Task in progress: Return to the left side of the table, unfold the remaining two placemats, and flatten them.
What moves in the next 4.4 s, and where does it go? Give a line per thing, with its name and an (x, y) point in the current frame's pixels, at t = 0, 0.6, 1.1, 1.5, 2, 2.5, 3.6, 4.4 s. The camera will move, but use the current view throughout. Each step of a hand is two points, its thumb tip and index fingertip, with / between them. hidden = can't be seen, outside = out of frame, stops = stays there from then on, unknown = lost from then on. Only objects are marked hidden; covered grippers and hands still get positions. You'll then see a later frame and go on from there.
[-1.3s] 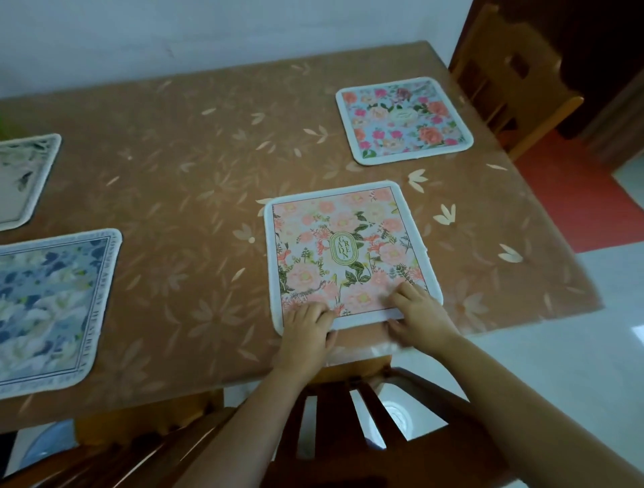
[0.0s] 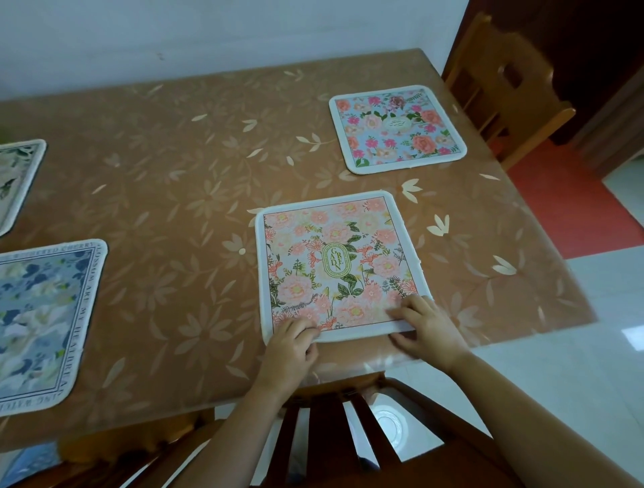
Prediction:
pink floral placemat: (339, 263) (306, 267) (302, 271) (295, 273) stops
left hand: (308, 346)/(317, 335) (275, 351)/(279, 340) (271, 361)/(275, 350) (264, 362)/(267, 353) (285, 349)/(269, 316) (292, 293)/(282, 265) (280, 337)/(268, 314) outside
right hand: (395, 335)/(392, 313) (364, 341)/(360, 328) (356, 347)/(352, 333) (348, 348)/(344, 334) (337, 344)/(335, 309) (292, 281)/(297, 241) (310, 326)/(329, 289) (27, 473)/(35, 422)

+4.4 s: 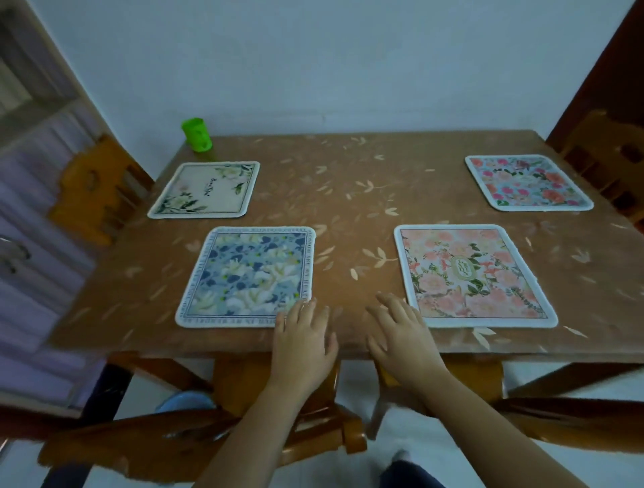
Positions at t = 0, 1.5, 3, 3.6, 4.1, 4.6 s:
blue floral placemat with lettered border: (252, 274) (253, 275) (283, 271) (283, 269) (285, 270) (289, 274)
left hand: (333, 329)/(326, 304) (232, 331)/(236, 313) (260, 326)/(262, 319) (269, 315)/(272, 292) (286, 272)/(286, 249) (284, 250)/(277, 232)
right hand: (367, 332)/(366, 304) (260, 327)/(266, 313) (313, 316)/(316, 318) (303, 317)/(316, 302) (290, 282)/(298, 251) (301, 252)/(318, 233)

